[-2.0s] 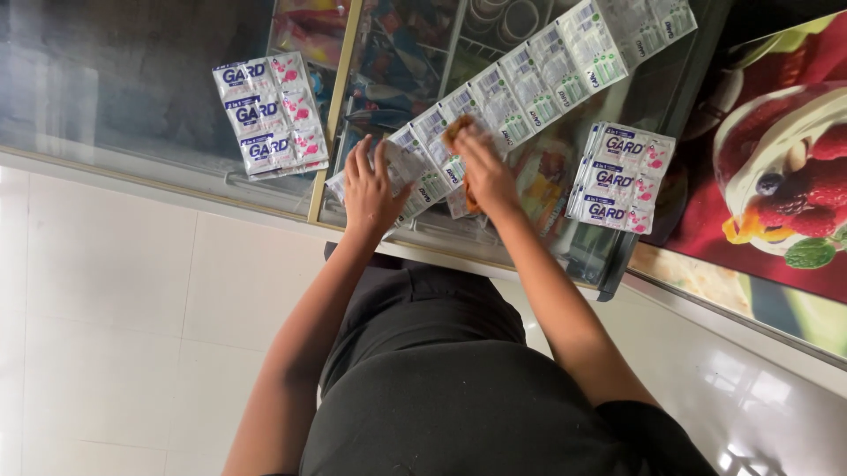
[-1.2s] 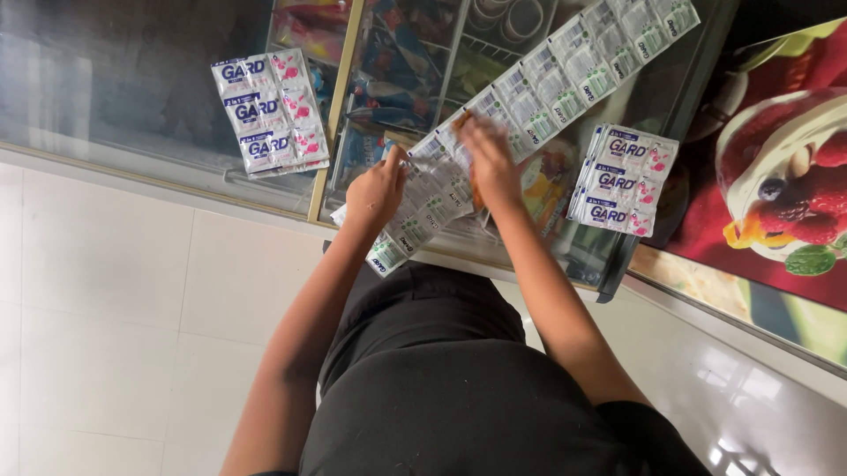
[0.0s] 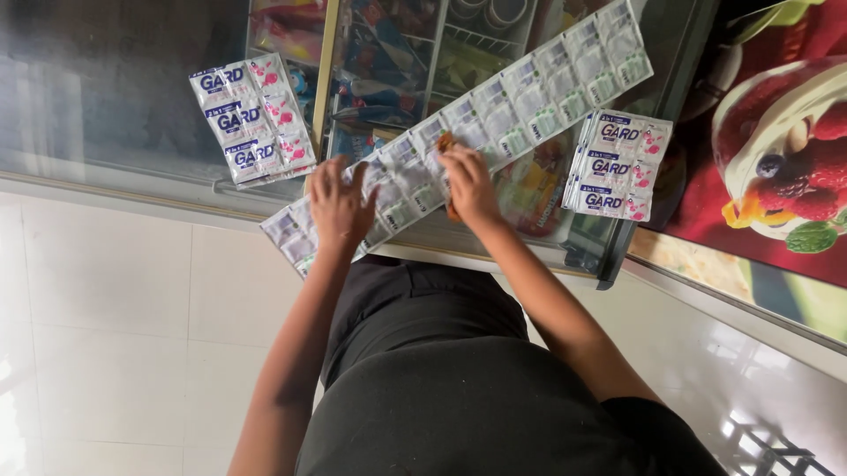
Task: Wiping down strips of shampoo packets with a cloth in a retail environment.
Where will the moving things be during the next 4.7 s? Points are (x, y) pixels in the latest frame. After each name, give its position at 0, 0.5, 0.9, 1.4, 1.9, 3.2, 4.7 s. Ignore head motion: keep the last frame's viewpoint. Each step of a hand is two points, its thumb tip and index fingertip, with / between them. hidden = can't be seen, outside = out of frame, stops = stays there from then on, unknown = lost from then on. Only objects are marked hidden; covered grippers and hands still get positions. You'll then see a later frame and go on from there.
green Gard shampoo sachet strip: (466, 135) (432, 150) (430, 152) (431, 154) (432, 154) (407, 178) (404, 186)
orange cloth: (450, 156) (428, 164) (435, 134) (426, 180) (427, 206) (468, 147) (479, 160)
left hand: (377, 188)/(363, 168) (418, 201)/(385, 155) (419, 202)/(384, 154) (416, 203)/(384, 154) (415, 203)/(383, 152) (421, 218)/(393, 170) (431, 211)/(397, 171)
right hand: (450, 166)/(440, 156) (440, 151)/(427, 127) (435, 148)/(425, 128) (437, 181)/(425, 170) (441, 206)/(427, 200) (460, 148)/(457, 145) (475, 160)/(477, 155)

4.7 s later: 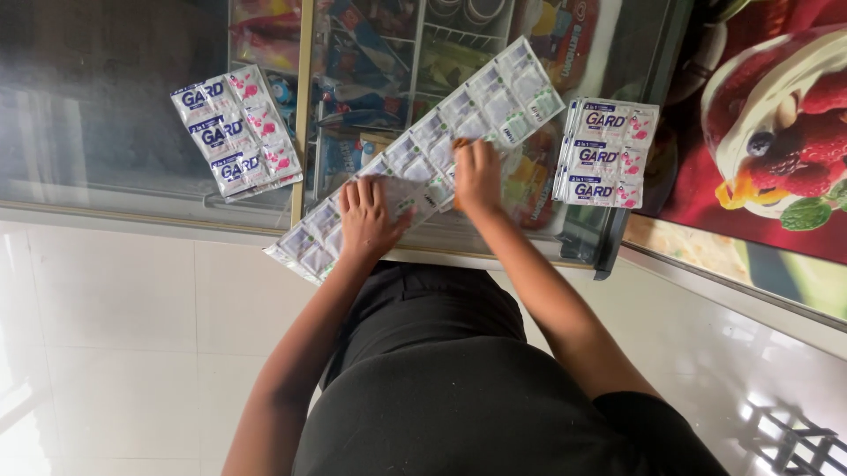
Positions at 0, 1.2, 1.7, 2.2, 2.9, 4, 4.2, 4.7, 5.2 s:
green Gard shampoo sachet strip: (390, 188) (375, 203) (374, 203) (374, 203) (371, 199) (405, 187) (408, 187) (426, 168) (421, 155)
orange cloth: (463, 156) (454, 153) (444, 121) (429, 100) (437, 182) (403, 194) (390, 242) (449, 247) (468, 247)
left hand: (419, 211)/(382, 173) (421, 195)/(388, 149) (420, 197)/(389, 152) (419, 195)/(388, 150) (421, 190)/(394, 144) (384, 216)/(398, 181) (389, 198)/(410, 171) (341, 198)/(362, 190) (353, 196)/(373, 188)
right hand: (459, 156)/(462, 151) (459, 167)/(453, 160) (444, 129)/(446, 143) (434, 122)/(431, 118) (437, 200)/(440, 196) (412, 192)/(413, 186) (399, 241)/(398, 232) (465, 226)/(477, 214) (430, 235)/(430, 212)

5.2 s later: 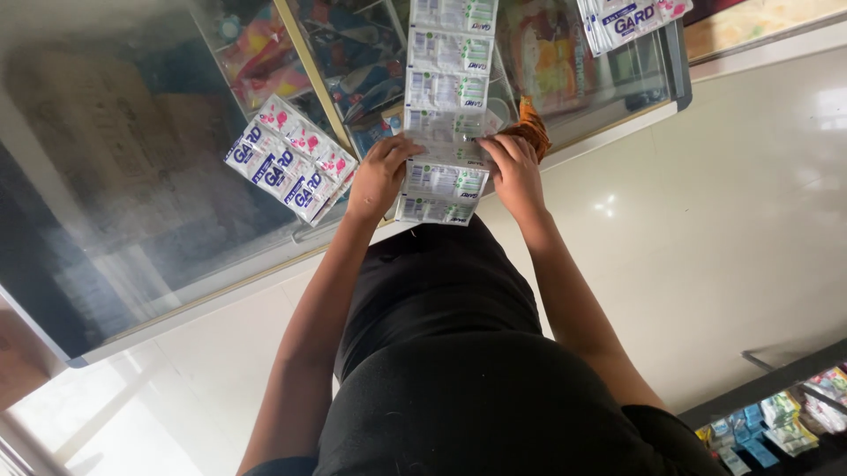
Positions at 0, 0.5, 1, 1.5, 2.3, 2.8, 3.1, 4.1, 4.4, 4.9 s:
green Gard shampoo sachet strip: (447, 93) (446, 102) (445, 95) (447, 88) (440, 81) (449, 70) (448, 117) (440, 136) (439, 133) (432, 137)
left hand: (407, 167)/(420, 148) (401, 168)/(403, 161) (415, 169)/(399, 171) (427, 172)/(397, 142) (405, 113)/(393, 104) (399, 124)/(391, 122) (403, 160)/(387, 156) (408, 143)/(396, 139) (409, 152)/(389, 126) (415, 153)/(393, 137)
right hand: (495, 165)/(483, 142) (485, 172)/(480, 165) (474, 167)/(486, 162) (473, 170)/(485, 145) (474, 120)/(480, 114) (502, 128)/(511, 128) (497, 165)/(505, 160) (469, 144)/(477, 130) (466, 144)/(482, 121) (468, 135)/(481, 123)

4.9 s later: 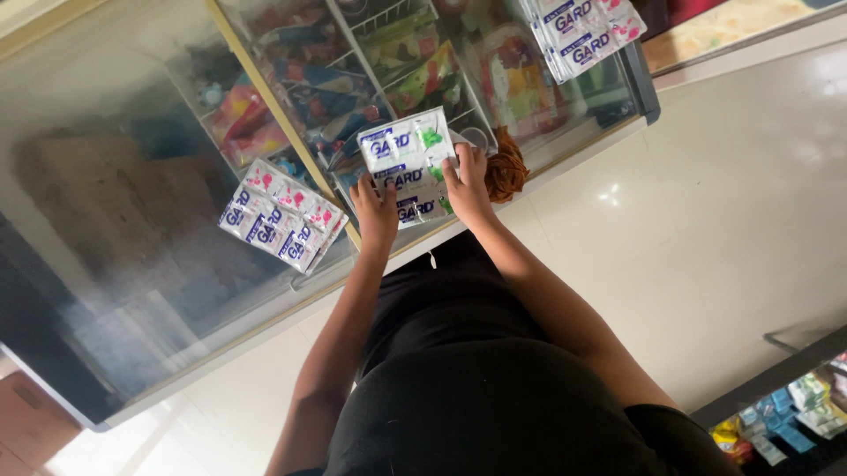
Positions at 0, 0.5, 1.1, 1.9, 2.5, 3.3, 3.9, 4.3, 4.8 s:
green Gard shampoo sachet strip: (409, 169) (477, 115) (544, 21) (568, 17) (486, 81) stops
orange cloth: (504, 169) (504, 169) (504, 169) (504, 169) (410, 232) (344, 245) (319, 297) (355, 244) (356, 289)
pink Gard shampoo sachet strip: (283, 216) (283, 216) (283, 216) (283, 216) (283, 216) (236, 285) (273, 211) (279, 222) (281, 217)
left hand: (395, 186)/(372, 174) (444, 138)/(420, 118) (514, 90)/(478, 55) (514, 124)/(494, 96) (356, 240)/(348, 231) (326, 264)/(311, 253) (292, 249)/(292, 235) (335, 238)/(304, 230) (327, 237)/(303, 222)
right hand: (442, 163)/(452, 150) (503, 109)/(510, 93) (544, 45)/outside (531, 80)/(522, 48) (397, 212)/(382, 202) (333, 218)/(331, 208) (375, 214)/(383, 180) (380, 255)/(383, 226) (389, 244)/(393, 240)

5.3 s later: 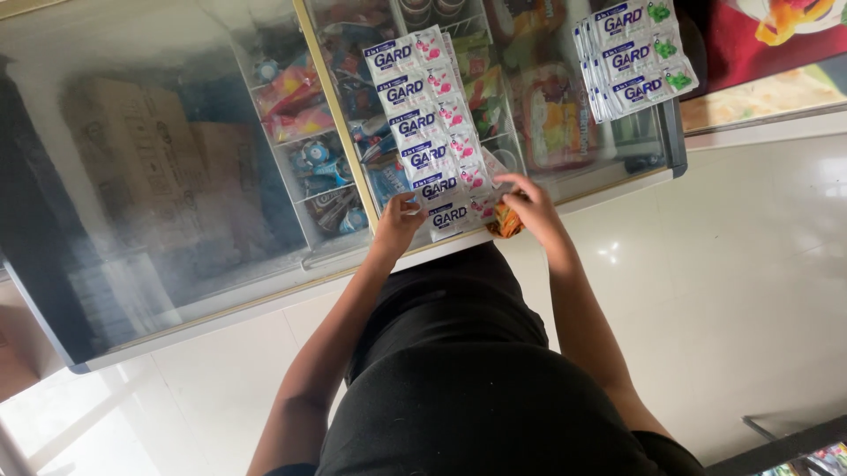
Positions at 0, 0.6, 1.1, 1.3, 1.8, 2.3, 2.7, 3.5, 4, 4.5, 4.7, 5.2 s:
orange cloth: (506, 218) (490, 222) (482, 181) (477, 188) (472, 192) (460, 177) (473, 187) (490, 140) (453, 185) (491, 176) (445, 202) (436, 205)
pink Gard shampoo sachet strip: (430, 132) (436, 128) (441, 93) (430, 109) (428, 113) (431, 116) (432, 111) (469, 87) (465, 113) stops
left hand: (425, 214)/(412, 196) (428, 194)/(421, 176) (443, 196)/(427, 169) (418, 161)/(411, 168) (439, 203)/(416, 181) (405, 145)/(392, 138) (428, 190)/(434, 173) (428, 196)/(423, 182) (441, 222)/(429, 208) (439, 218)/(433, 220) (439, 219)/(433, 221) (439, 214)/(436, 214)
right hand: (506, 194)/(502, 179) (497, 188)/(495, 176) (516, 136)/(526, 110) (493, 157)/(500, 140) (495, 141)/(497, 138) (486, 156)/(485, 154) (498, 166)/(497, 166) (496, 150)/(504, 136) (465, 190)/(463, 173) (501, 193)/(496, 172) (462, 209)/(453, 184) (460, 216)/(445, 192)

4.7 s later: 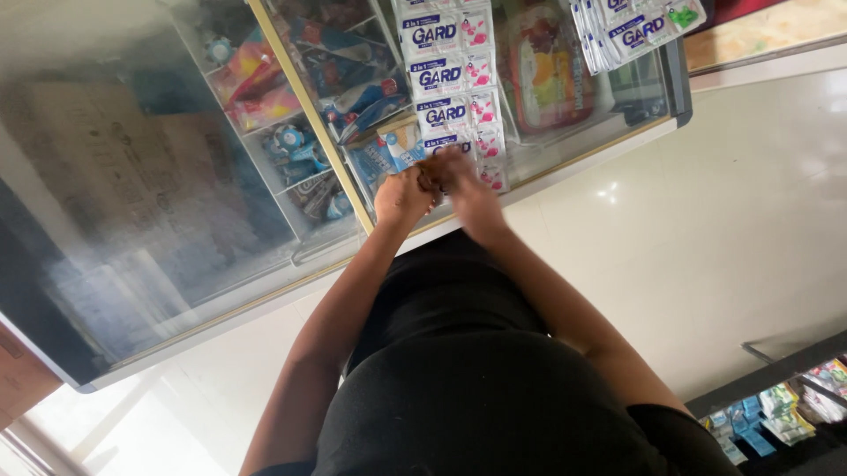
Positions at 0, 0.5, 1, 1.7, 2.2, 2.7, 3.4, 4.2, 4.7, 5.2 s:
orange cloth: (437, 172) (428, 176) (438, 166) (478, 76) (459, 79) (445, 65) (407, 64) (408, 123) (447, 131) (465, 75)
pink Gard shampoo sachet strip: (453, 77) (450, 75) (457, 69) (452, 24) (438, 31) stops
left hand: (432, 190)/(427, 193) (432, 185)/(429, 186) (434, 186)/(429, 183) (417, 163)/(412, 163) (472, 148)/(429, 131) (472, 149)/(430, 133) (475, 153)/(434, 139) (476, 153)/(437, 142) (473, 156)/(433, 142) (441, 133)/(398, 129)
right hand: (456, 178)/(444, 151) (454, 186)/(436, 161) (459, 165)/(437, 150) (504, 74)/(486, 64) (474, 73)/(456, 72) (463, 59)/(458, 64) (422, 67)/(423, 67) (426, 119)/(423, 118) (461, 126)/(460, 123) (477, 83)/(482, 79)

